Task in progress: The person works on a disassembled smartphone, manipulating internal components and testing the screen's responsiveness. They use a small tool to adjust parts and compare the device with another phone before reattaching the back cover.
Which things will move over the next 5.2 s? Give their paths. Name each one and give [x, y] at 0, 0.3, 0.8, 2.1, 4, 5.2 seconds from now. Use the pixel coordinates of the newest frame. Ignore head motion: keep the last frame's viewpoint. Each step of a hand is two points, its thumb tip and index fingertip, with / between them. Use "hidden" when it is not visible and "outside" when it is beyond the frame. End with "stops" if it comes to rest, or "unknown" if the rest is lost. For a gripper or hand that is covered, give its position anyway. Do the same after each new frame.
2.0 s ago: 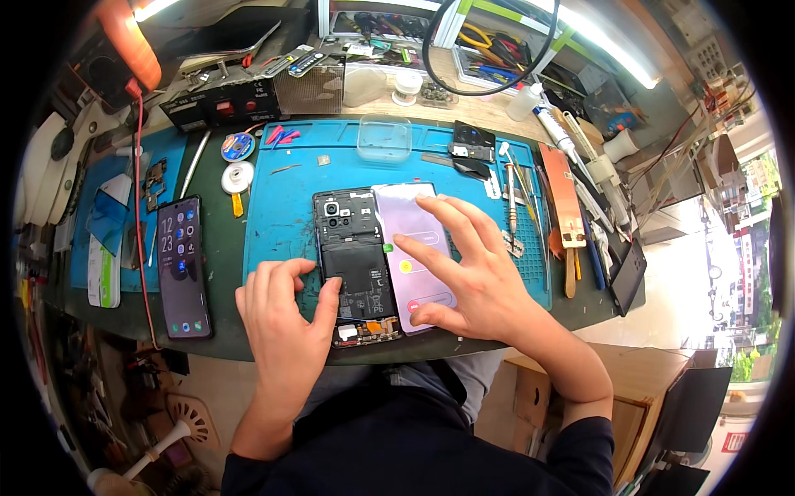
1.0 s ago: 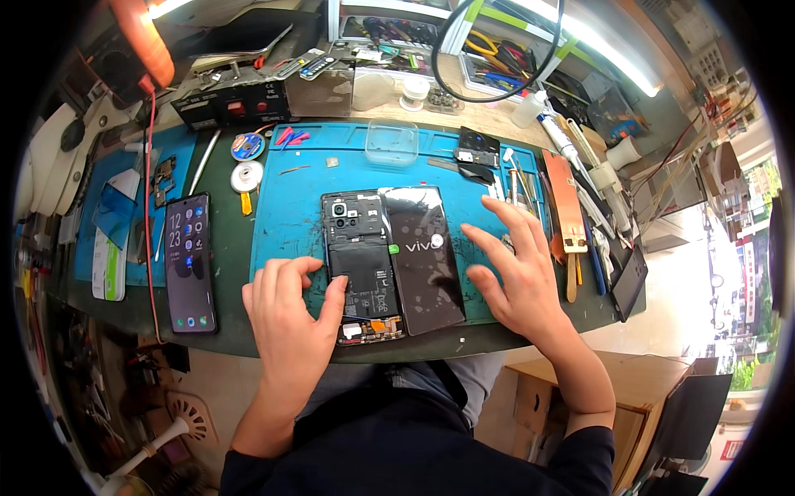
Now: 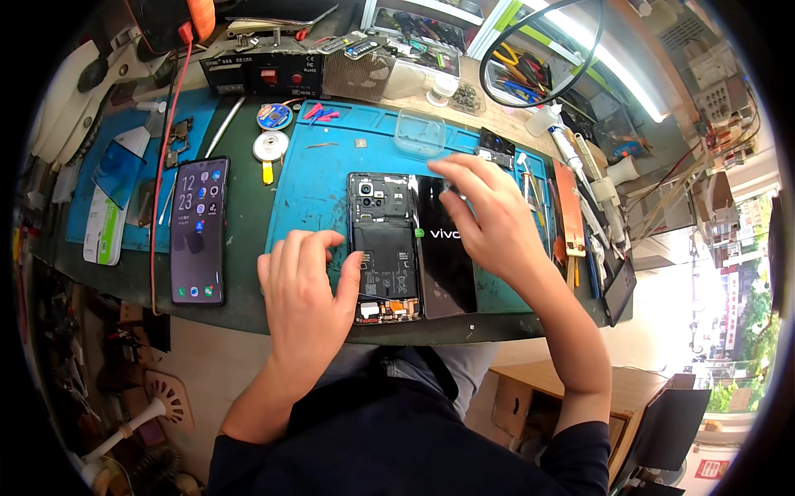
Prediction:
right hand: [444, 201]/[436, 175] [435, 308]/[435, 298] [418, 314]/[421, 307] [416, 311]/[426, 305] [410, 310]/[422, 298] [419, 314]/[425, 306]

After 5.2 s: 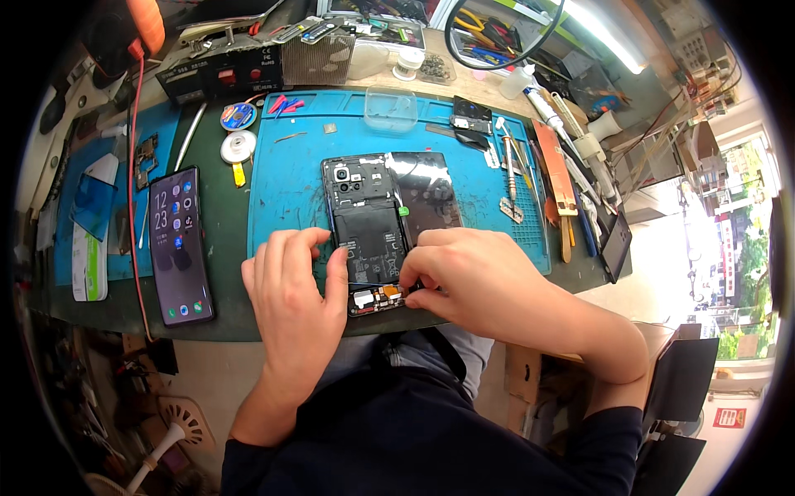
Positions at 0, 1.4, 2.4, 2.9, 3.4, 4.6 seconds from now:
phone display panel with copper-colored back: [426, 217] [426, 217] [429, 186] [358, 236] [357, 236] [332, 229]
left hand: [340, 255]/[324, 240] [334, 254]/[320, 239] [347, 267]/[335, 203] [345, 257]/[354, 223] [344, 256]/[349, 221] [309, 248]/[313, 215]
right hand: [415, 297]/[421, 287] [425, 303]/[419, 263] [501, 237]/[497, 187] [426, 276]/[401, 262] [422, 278]/[399, 264] [423, 290]/[404, 263]

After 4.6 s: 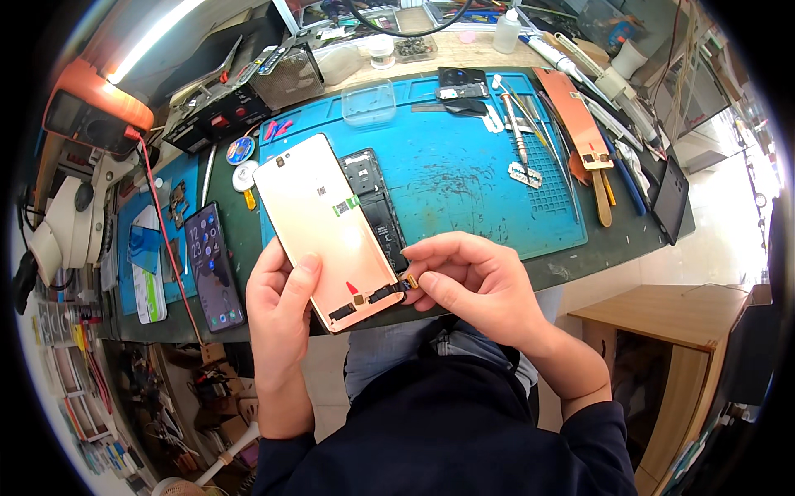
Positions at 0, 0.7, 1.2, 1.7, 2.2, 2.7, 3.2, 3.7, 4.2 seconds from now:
phone display panel with copper-colored back: [328, 232] [319, 230] [322, 233] [327, 242] [359, 267] [371, 258] stops
left hand: [306, 254]/[314, 221] [302, 256]/[302, 218] [305, 258]/[307, 220] [315, 280]/[320, 238] [349, 312]/[357, 265] [355, 313]/[363, 266] [360, 318]/[368, 276] [359, 318]/[367, 271] [361, 318]/[365, 266]
right hand: [424, 279]/[403, 253] [421, 281]/[402, 256] [417, 279]/[401, 255] [421, 276]/[402, 254] [404, 300]/[391, 274] [415, 291]/[403, 264] stops

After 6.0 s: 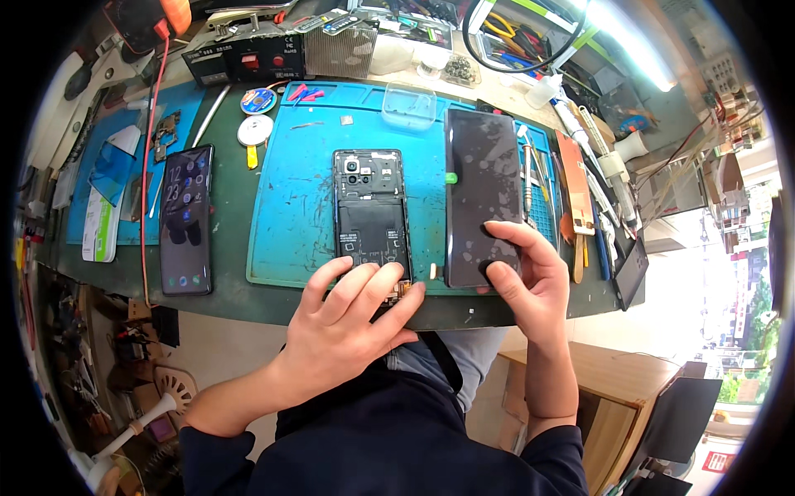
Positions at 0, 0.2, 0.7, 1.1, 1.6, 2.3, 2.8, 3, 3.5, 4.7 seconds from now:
phone display panel with copper-colored back: [483, 201] [460, 207] [441, 219] [440, 220] [440, 220] [438, 217] stops
left hand: [408, 334]/[414, 290] [402, 338]/[405, 303] [389, 319]/[395, 305] [382, 314]/[395, 300] [386, 317]/[390, 299] [388, 312]/[393, 292] [386, 311]/[394, 292] [386, 312]/[397, 293] [347, 246]/[327, 224] [341, 248]/[325, 228]
right hand: [486, 261]/[486, 219] [466, 274]/[463, 234] [454, 285]/[448, 246] [453, 286]/[447, 247] [452, 286]/[445, 246] [449, 280]/[446, 235] [459, 268]/[470, 218] [461, 266]/[470, 221] [423, 284]/[421, 237] [349, 274]/[371, 269]

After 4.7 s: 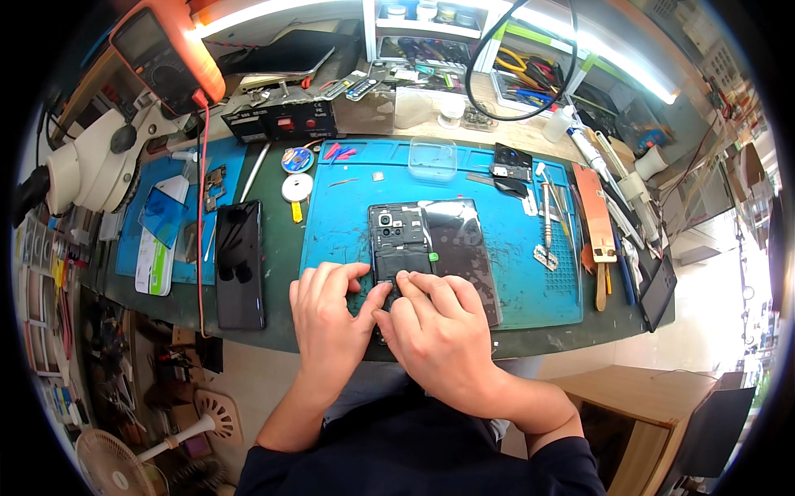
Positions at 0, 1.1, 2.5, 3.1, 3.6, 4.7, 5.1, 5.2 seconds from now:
intact black smartphone: [240, 264] [240, 264] [240, 264] [240, 264] [235, 266] [261, 256] stops
left hand: [380, 290]/[365, 273] [372, 289]/[358, 274] [373, 288]/[359, 274] [247, 286]/[215, 268] [220, 274]/[229, 268] [213, 284]/[214, 263] [339, 315]/[310, 267] [374, 321]/[346, 271]
right hand: [386, 314]/[406, 309] [382, 310]/[398, 306] [393, 314]/[398, 306] [471, 290]/[478, 285] [545, 281]/[546, 278] [544, 242]/[555, 222] [484, 206]/[472, 177] [468, 212]/[453, 176]

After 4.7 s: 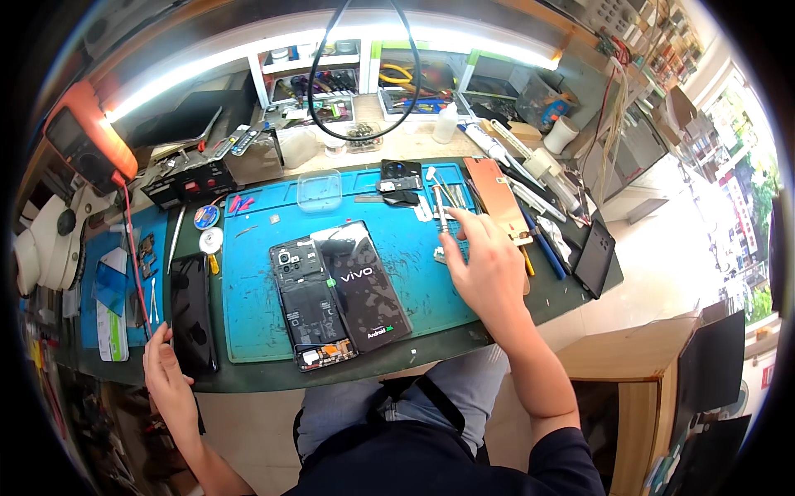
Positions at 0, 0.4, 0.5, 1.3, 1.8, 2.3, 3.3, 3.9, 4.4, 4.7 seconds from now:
silver precision screwdriver: [441, 211] [441, 211] [441, 211] [441, 211] [441, 211] [441, 211] [446, 227] [439, 219] [432, 207] [432, 207]
left hand: [160, 343]/[160, 324] [256, 351]/[225, 313] [287, 351]/[255, 310] [260, 334]/[237, 308] [256, 331]/[236, 307] [245, 335]/[232, 313] [237, 335]/[223, 308] stops
right hand: [447, 242]/[455, 221] [376, 224]/[358, 199] [362, 233]/[339, 203] [354, 245]/[330, 210] [376, 220]/[347, 193] [438, 153]/[441, 156] [433, 200]/[450, 208] [430, 196]/[442, 205] [445, 210]/[447, 210] [443, 207]/[451, 205]

